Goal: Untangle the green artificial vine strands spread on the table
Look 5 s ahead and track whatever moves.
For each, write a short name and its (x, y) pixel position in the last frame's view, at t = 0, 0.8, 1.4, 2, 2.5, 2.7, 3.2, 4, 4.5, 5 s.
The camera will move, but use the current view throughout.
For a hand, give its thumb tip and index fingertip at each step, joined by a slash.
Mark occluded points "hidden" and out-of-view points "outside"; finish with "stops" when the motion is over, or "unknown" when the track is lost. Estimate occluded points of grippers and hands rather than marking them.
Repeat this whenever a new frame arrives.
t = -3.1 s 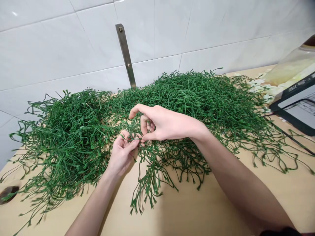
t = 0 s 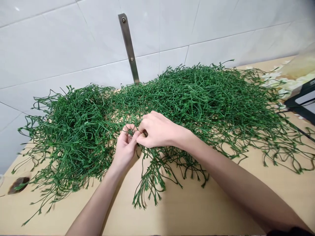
left hand: (141, 132)/(135, 130) (136, 131)/(128, 125) (140, 131)/(136, 127) (142, 133)/(134, 128) (143, 133)/(134, 128) (145, 135)/(136, 130) (146, 134)/(139, 130) (142, 133)/(134, 128) (145, 135)/(136, 127) (141, 132)/(136, 129)
right hand: (142, 136)/(151, 139) (147, 128)/(141, 136) (146, 133)/(138, 134) (148, 132)/(150, 136) (148, 132)/(144, 132) (147, 134)/(152, 136) (147, 132)/(152, 134) (151, 129)/(149, 132) (149, 130)/(140, 135) (151, 131)/(145, 135)

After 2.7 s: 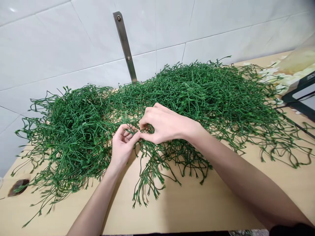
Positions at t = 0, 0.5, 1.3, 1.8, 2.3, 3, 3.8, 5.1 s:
left hand: (143, 134)/(134, 129) (144, 133)/(137, 129) (140, 132)/(131, 127) (143, 134)/(134, 126) (139, 131)/(134, 128) (138, 131)/(132, 127) (138, 131)/(128, 130) (143, 134)/(126, 121)
right hand: (144, 133)/(150, 135) (145, 131)/(150, 133) (148, 128)/(146, 131) (146, 129)/(138, 134) (149, 130)/(143, 134) (147, 129)/(143, 134) (147, 133)/(147, 139) (145, 131)/(145, 132)

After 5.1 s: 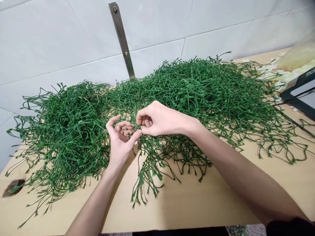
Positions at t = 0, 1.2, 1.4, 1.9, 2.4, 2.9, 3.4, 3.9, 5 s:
bunch of green artificial vine strands: (149, 162) (140, 164) (138, 163) (138, 163) (137, 163) (135, 160) (135, 161) (135, 162) (135, 167)
left hand: (141, 132)/(123, 119) (143, 132)/(135, 130) (142, 131)/(134, 129) (141, 132)/(134, 129) (142, 133)/(136, 132) (140, 130)/(133, 124) (138, 129)/(135, 128) (137, 129)/(133, 133) (137, 127)/(136, 140)
right hand: (143, 129)/(143, 130) (138, 132)/(147, 137) (137, 130)/(142, 139) (141, 130)/(145, 136) (145, 130)/(149, 137) (141, 132)/(140, 130) (139, 128)/(139, 132) (140, 129)/(142, 134) (138, 132)/(145, 135)

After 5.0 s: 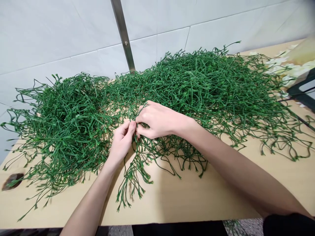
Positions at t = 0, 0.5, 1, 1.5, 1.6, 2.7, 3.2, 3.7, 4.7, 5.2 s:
left hand: (137, 122)/(136, 135) (135, 122)/(135, 136) (135, 120)/(133, 132) (142, 126)/(134, 126) (143, 126)/(133, 123) (144, 126)/(139, 127) (144, 125)/(140, 126) (143, 125)/(139, 127) (135, 121)/(133, 124) (136, 122)/(135, 124)
right hand: (138, 127)/(145, 130) (136, 126)/(141, 130) (151, 110)/(149, 116) (141, 120)/(139, 124) (144, 120)/(141, 126) (143, 125)/(145, 127) (142, 124)/(151, 130) (140, 125)/(144, 134) (142, 119)/(137, 126) (135, 123)/(139, 127)

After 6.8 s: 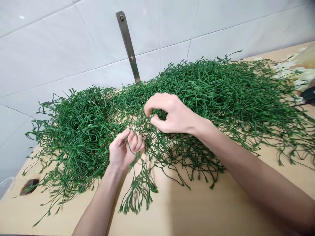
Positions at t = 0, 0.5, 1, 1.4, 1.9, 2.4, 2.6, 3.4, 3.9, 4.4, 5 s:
bunch of green artificial vine strands: (142, 173) (145, 176) (149, 175) (150, 175) (153, 179) stops
left hand: (132, 129)/(129, 143) (137, 129)/(138, 131) (140, 130)/(133, 136) (141, 130)/(137, 132) (145, 132)/(143, 142) (147, 134)/(146, 146) (142, 133)/(141, 143) (142, 129)/(142, 141) (147, 133)/(147, 143) (137, 126)/(139, 133) (141, 131)/(138, 125)
right hand: (152, 118)/(145, 120) (145, 128)/(144, 130) (145, 130)/(151, 133) (144, 128)/(147, 135) (144, 131)/(155, 138) (143, 133)/(147, 140) (147, 131)/(146, 138) (142, 132)/(143, 137) (144, 133)/(148, 137) (147, 121)/(143, 126) (139, 131)/(139, 133)

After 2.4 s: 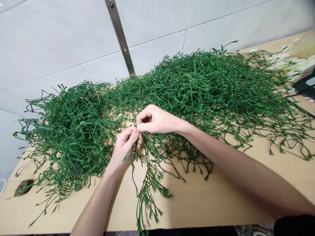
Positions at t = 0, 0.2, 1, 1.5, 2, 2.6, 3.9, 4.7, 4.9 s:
left hand: (141, 129)/(141, 142) (136, 128)/(136, 139) (137, 125)/(138, 137) (142, 128)/(142, 139) (131, 122)/(134, 128) (136, 126)/(133, 121) (139, 128)/(134, 130) (137, 126)/(133, 125) (138, 125)/(133, 126)
right hand: (138, 129)/(142, 136) (141, 126)/(141, 133) (137, 128)/(138, 132) (139, 128)/(143, 132) (142, 117)/(137, 122) (134, 127)/(134, 129) (142, 124)/(140, 128) (141, 123)/(134, 117) (141, 123)/(134, 119)

